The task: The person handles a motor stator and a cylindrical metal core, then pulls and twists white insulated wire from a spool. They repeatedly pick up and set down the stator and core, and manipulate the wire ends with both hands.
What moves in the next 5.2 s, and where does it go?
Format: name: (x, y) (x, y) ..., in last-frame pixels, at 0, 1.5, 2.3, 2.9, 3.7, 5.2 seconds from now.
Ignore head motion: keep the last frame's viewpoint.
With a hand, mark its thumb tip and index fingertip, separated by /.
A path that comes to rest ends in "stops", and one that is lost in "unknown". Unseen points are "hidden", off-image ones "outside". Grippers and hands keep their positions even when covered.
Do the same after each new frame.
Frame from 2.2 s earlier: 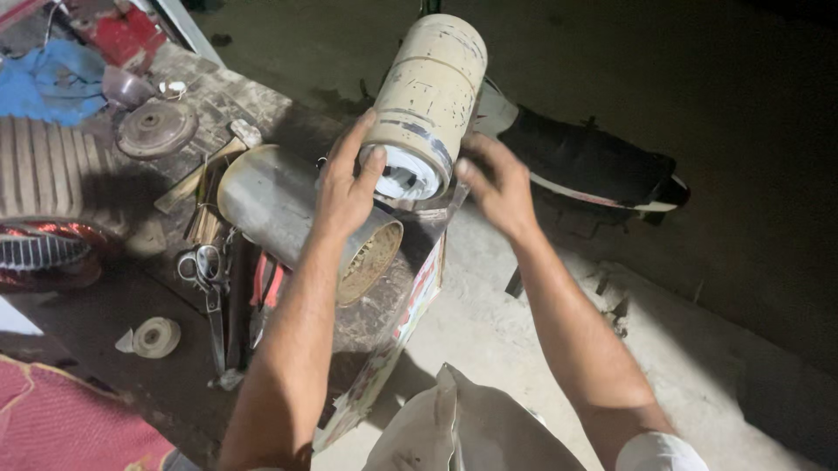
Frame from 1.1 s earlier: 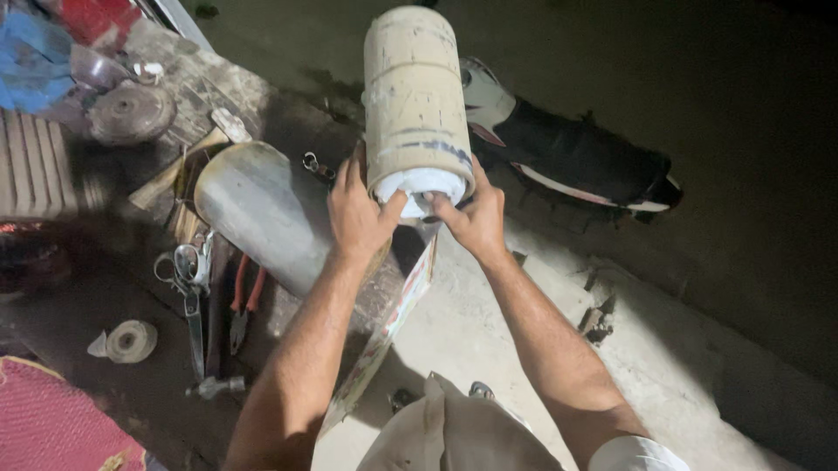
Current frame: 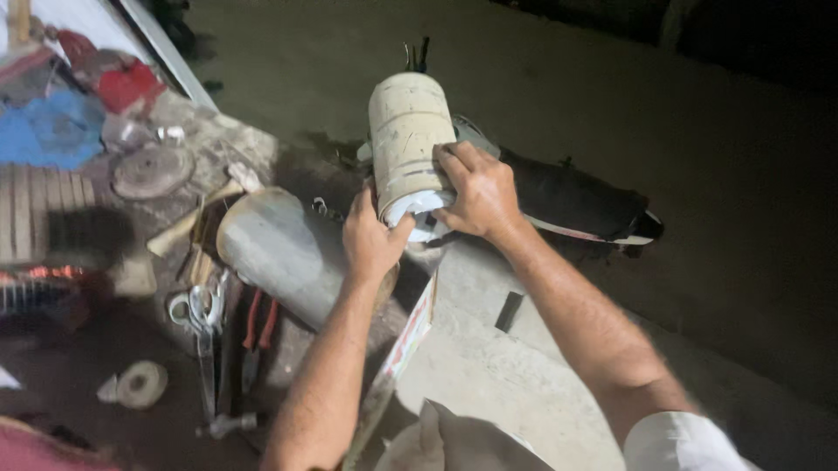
beige cylindrical stator with white winding: (414, 154) (416, 144) (413, 139) (409, 138) (402, 143) (406, 131)
left hand: (414, 216)/(379, 179) (423, 209)/(393, 149) (422, 206)/(383, 187) (426, 220)/(381, 181) (462, 432)/(449, 403) (256, 398)/(247, 394)
right hand: (443, 214)/(442, 149) (447, 204)/(464, 145) (443, 196)/(436, 141) (458, 205)/(468, 129) (431, 236)/(451, 149) (28, 268)/outside

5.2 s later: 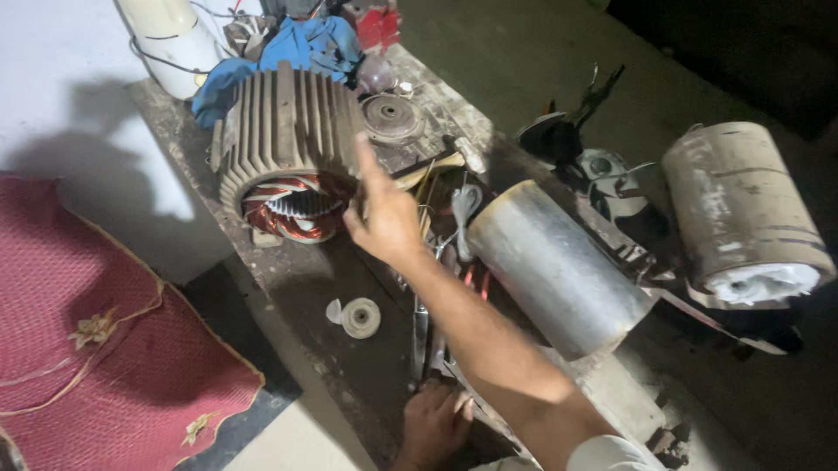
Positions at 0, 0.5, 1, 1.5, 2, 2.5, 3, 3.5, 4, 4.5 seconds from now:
grey metal cylindrical core: (560, 271) (560, 271) (560, 271) (560, 271) (534, 256) (531, 256) (535, 257) (547, 263) (502, 278) (525, 285)
left hand: (469, 404)/(464, 397) (458, 406)/(454, 396) (461, 403)/(456, 397) (473, 360)/(459, 322) (445, 305)/(433, 284) (420, 284)/(406, 265) (582, 371)/(562, 293) (569, 359)/(572, 291) (524, 370)/(491, 321) (557, 368)/(575, 328)
right hand: (353, 211)/(364, 132) (346, 235)/(324, 165) (369, 336)/(349, 306) (542, 374)/(547, 360) (576, 306)/(596, 280) (571, 308)/(600, 282) (616, 358)/(622, 347) (648, 383)/(648, 372) (778, 324)/(783, 308) (762, 304)/(773, 291)

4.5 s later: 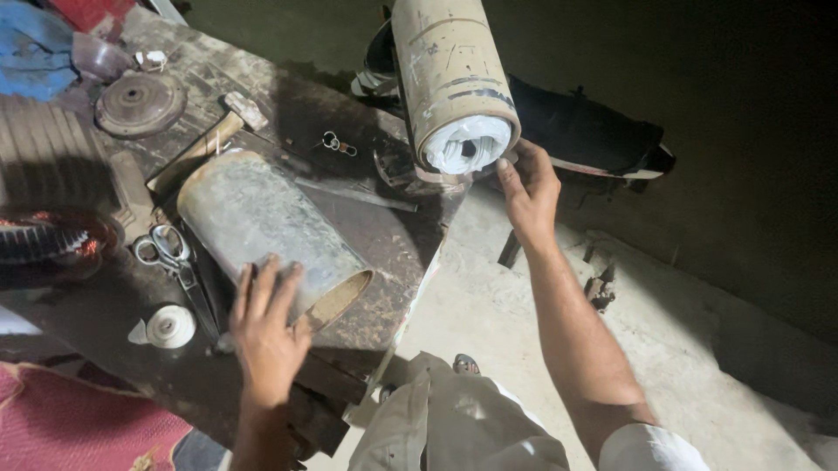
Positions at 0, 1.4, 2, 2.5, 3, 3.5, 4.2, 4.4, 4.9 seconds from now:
beige cylindrical stator with white winding: (453, 79) (467, 69) (447, 74) (444, 75) (447, 75) (460, 71) (460, 81) (472, 78) (473, 75)
white lead wires spliced to grey cable: hidden hidden hidden hidden hidden (514, 205) (514, 205) (514, 205) (509, 223)
left hand: (309, 313)/(298, 272) (308, 318)/(292, 275) (344, 315)/(310, 277) (324, 310)/(303, 284) (310, 310)/(301, 284) (305, 302)/(297, 275) (308, 307)/(297, 279) (339, 303)/(313, 273) (509, 230)/(494, 211)
right hand: (502, 166)/(514, 149) (424, 250)/(418, 238) (443, 21)/outside outside outside (519, 94)/(560, 61) (570, 85)/(537, 91) (589, 111)/(552, 102) (559, 146)/(555, 122)

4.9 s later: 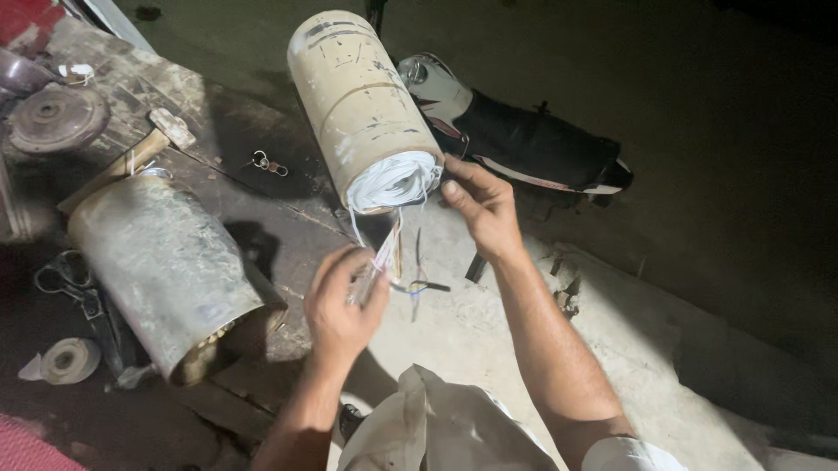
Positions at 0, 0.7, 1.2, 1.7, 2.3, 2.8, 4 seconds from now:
beige cylindrical stator with white winding: (364, 111) (364, 123) (358, 143) stops
white lead wires spliced to grey cable: (399, 262) (394, 258) (401, 284) (403, 297) (415, 296) (415, 292) (408, 288)
left hand: (380, 274)/(363, 255) (376, 252)/(371, 242) (367, 257)/(385, 255) (356, 262)/(386, 258) (412, 272)/(416, 263) (405, 278)/(421, 273) (396, 322)/(406, 303)
right hand: (446, 185)/(446, 160) (429, 164)/(438, 167) (430, 305)/(421, 298) (432, 319)/(429, 307) (445, 314)/(446, 319) (441, 308)/(443, 309) (420, 303)/(425, 297)

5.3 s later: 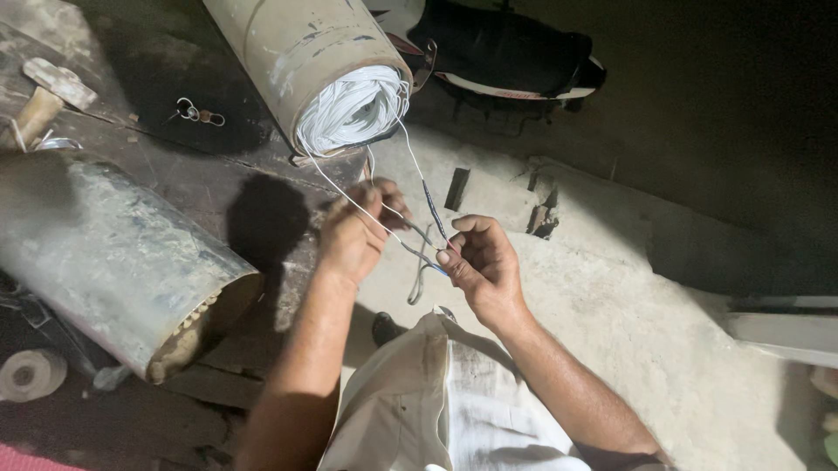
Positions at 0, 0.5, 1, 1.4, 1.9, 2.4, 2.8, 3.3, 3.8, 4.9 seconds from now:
beige cylindrical stator with white winding: (318, 63) (318, 63) (318, 63) (318, 63) (318, 63) (318, 63) (318, 63) (302, 43) (300, 57) (313, 66)
white lead wires spliced to grey cable: (414, 233) (419, 227) (411, 225) (410, 220) (404, 231) (408, 230) (394, 235) (391, 232) (364, 251) (353, 298)
left hand: (372, 193)/(388, 191) (359, 164)/(380, 160) (372, 174)/(379, 176) (352, 146)/(362, 144) (397, 264)/(398, 247) (350, 224)/(356, 219) (300, 175)/(302, 170) (364, 137)/(243, 69) (309, 114)/(216, 32) (337, 324)/(349, 316)
right hand: (440, 256)/(454, 229) (435, 248)/(439, 227) (419, 238)/(428, 254) (424, 238)/(432, 253) (420, 260)/(424, 254) (417, 262)/(431, 255) (418, 253)/(423, 257) (419, 248)/(413, 257) (390, 272)/(391, 273) (390, 303)/(383, 305)

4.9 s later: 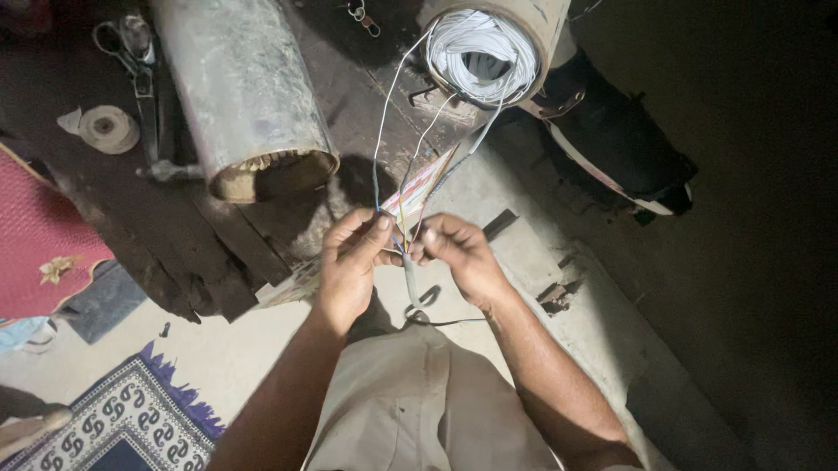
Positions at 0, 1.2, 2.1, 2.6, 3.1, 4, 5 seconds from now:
white lead wires spliced to grey cable: (403, 216) (452, 182) (369, 180) (391, 179) (395, 180) (412, 186) (415, 184)
left hand: (381, 225)/(392, 227) (317, 172)/(295, 139) (265, 138)/(251, 115) (373, 201)/(381, 199) (397, 207)/(398, 202) (386, 216)/(391, 208) (395, 214)/(400, 210)
right hand: (428, 239)/(418, 241) (380, 256)/(379, 259) (335, 225)/(337, 228) (416, 215)/(422, 191) (458, 199)/(454, 171) (429, 210)/(432, 186) (441, 177)/(457, 138)

